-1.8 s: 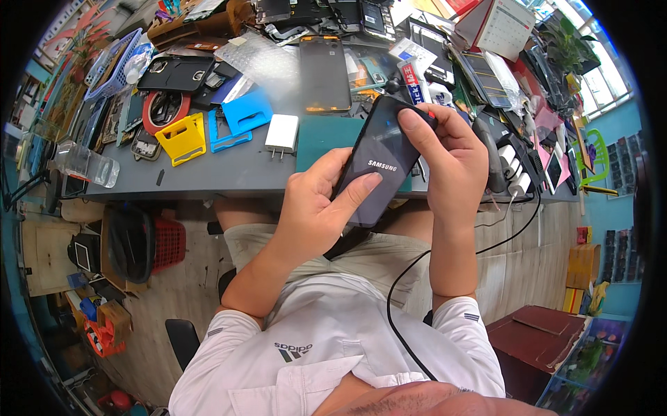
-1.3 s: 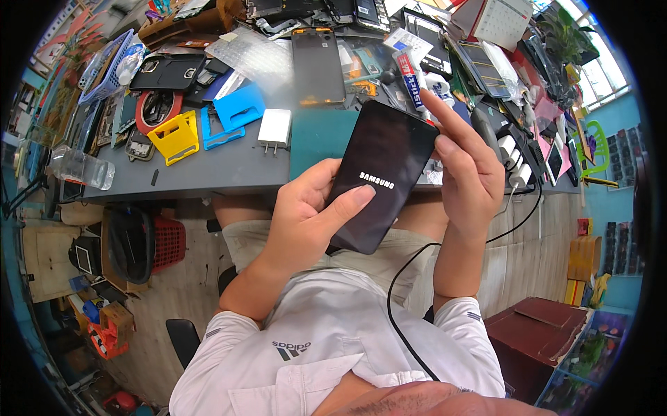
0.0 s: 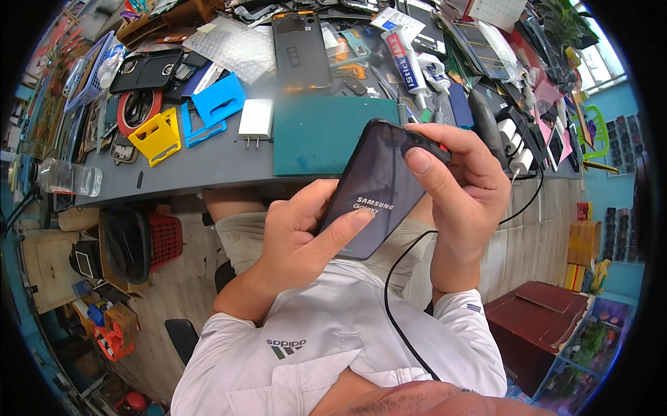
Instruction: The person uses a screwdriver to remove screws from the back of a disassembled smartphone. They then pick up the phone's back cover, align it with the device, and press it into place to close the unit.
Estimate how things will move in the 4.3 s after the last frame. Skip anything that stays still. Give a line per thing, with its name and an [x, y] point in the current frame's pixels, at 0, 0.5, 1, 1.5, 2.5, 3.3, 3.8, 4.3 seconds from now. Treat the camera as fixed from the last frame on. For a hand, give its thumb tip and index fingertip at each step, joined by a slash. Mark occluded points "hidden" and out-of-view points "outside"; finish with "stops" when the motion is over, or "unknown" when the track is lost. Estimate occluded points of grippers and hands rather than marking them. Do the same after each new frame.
black Samsung smartphone: [377, 189] [378, 190] [380, 236] [338, 219] [317, 212] [309, 208] [299, 202] [287, 163]
dark teal phone back cover: [301, 52] [301, 52] [301, 52] [301, 52] [301, 52] [301, 52] [323, 35] [359, 41]
small black SIM tray: [293, 56] [293, 56] [293, 56] [293, 56] [285, 60] [351, 122] stops
left hand: [364, 216]/[363, 189] [365, 220]/[363, 190] [349, 255]/[398, 239] [340, 246]/[349, 192] [311, 218]/[332, 189] [302, 207]/[332, 191] [291, 200]/[325, 186] [279, 153]/[311, 123]
right hand: [414, 159]/[416, 127] [413, 158]/[414, 128] [418, 174]/[395, 142] [329, 66]/[328, 49] [293, 62]/[290, 42] [321, 63]/[346, 61] [349, 28]/[352, 34] [404, 67]/[401, 38]

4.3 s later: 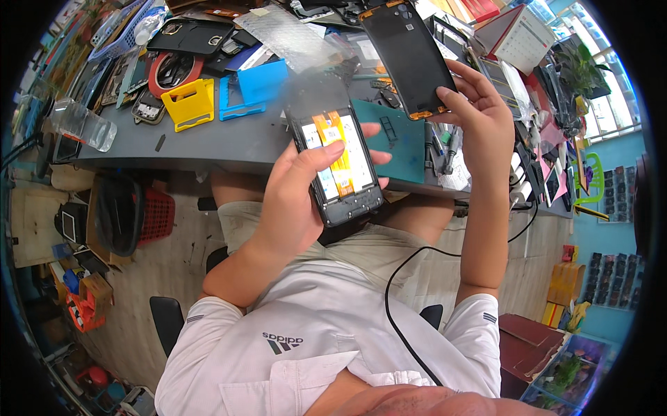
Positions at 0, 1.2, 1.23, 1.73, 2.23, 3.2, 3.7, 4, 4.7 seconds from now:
black Samsung smartphone: [331, 151] [324, 129] [324, 129] [333, 136] [335, 128] [366, 149] [410, 235] [408, 236] [400, 241]
dark teal phone back cover: [409, 58] [369, 91] [368, 91] [370, 105] [343, 112] [367, 146] [408, 228] [405, 229] [398, 237]
left hand: [331, 139]/[357, 120] [330, 123]/[349, 96] [331, 124]/[349, 97] [325, 122]/[358, 98] [357, 141]/[361, 103] [370, 152]/[382, 118] [395, 259]/[414, 236] [399, 259]/[410, 223] [385, 267]/[395, 228]
right hand: [444, 89]/[443, 64] [402, 143]/[405, 112] [401, 144]/[405, 114] [389, 150]/[396, 116] [371, 172]/[371, 123] [384, 203]/[390, 151] [422, 221]/[421, 196] [419, 230]/[419, 209] [412, 243]/[409, 220]

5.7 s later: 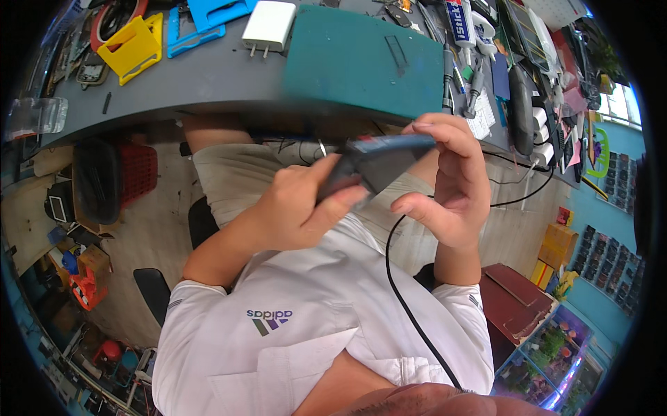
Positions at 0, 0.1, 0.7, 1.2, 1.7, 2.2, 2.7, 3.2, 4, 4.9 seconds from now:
black Samsung smartphone: [372, 170] [335, 157] [329, 163] [323, 173] [339, 176] [353, 172] [349, 164] [358, 94] [348, 111] [342, 111]
dark teal phone back cover: [375, 168] [335, 158] [329, 165] [324, 177] [338, 180] [351, 176] [347, 168] [357, 99] [350, 114] [342, 117]
left hand: [355, 198]/[365, 156] [336, 177]/[354, 132] [312, 190]/[319, 117] [314, 186]/[320, 147] [339, 200]/[335, 153] [361, 198]/[333, 154] [364, 192]/[329, 146] [366, 113]/[336, 67] [353, 130]/[361, 92] [338, 133]/[341, 96]
right hand: [385, 212]/[417, 135] [381, 210]/[405, 143] [367, 203]/[376, 177] [370, 197]/[375, 171] [382, 196]/[390, 171] [386, 194]/[408, 164] [386, 190]/[405, 165] [404, 133]/[419, 106] [388, 132]/[404, 110] [370, 135]/[394, 110]

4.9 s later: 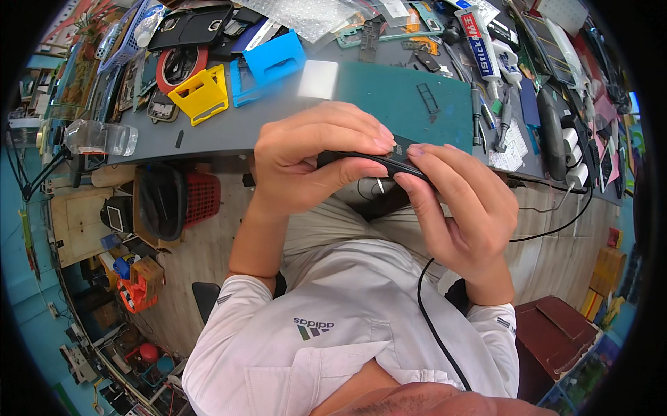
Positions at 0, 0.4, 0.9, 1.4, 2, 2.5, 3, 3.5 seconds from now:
black Samsung smartphone: [380, 159] [384, 161] [407, 153] [461, 167] [440, 164] [416, 180] [394, 179] [358, 158]
dark teal phone back cover: [380, 164] [384, 166] [406, 162] [466, 183] [449, 192] [419, 200] [393, 197] [354, 173]
left hand: [378, 177]/[379, 147] [382, 176]/[379, 149] [379, 181]/[372, 133] [452, 198]/[465, 151] [440, 202]/[442, 163] [430, 240]/[417, 157] [425, 218]/[396, 168] [389, 221]/[343, 137]
right hand: [405, 178]/[422, 156] [404, 177]/[423, 159] [433, 188]/[452, 146] [465, 184]/[484, 156] [452, 207]/[473, 168] [431, 200]/[452, 160] [407, 204]/[434, 163] [386, 194]/[400, 148]

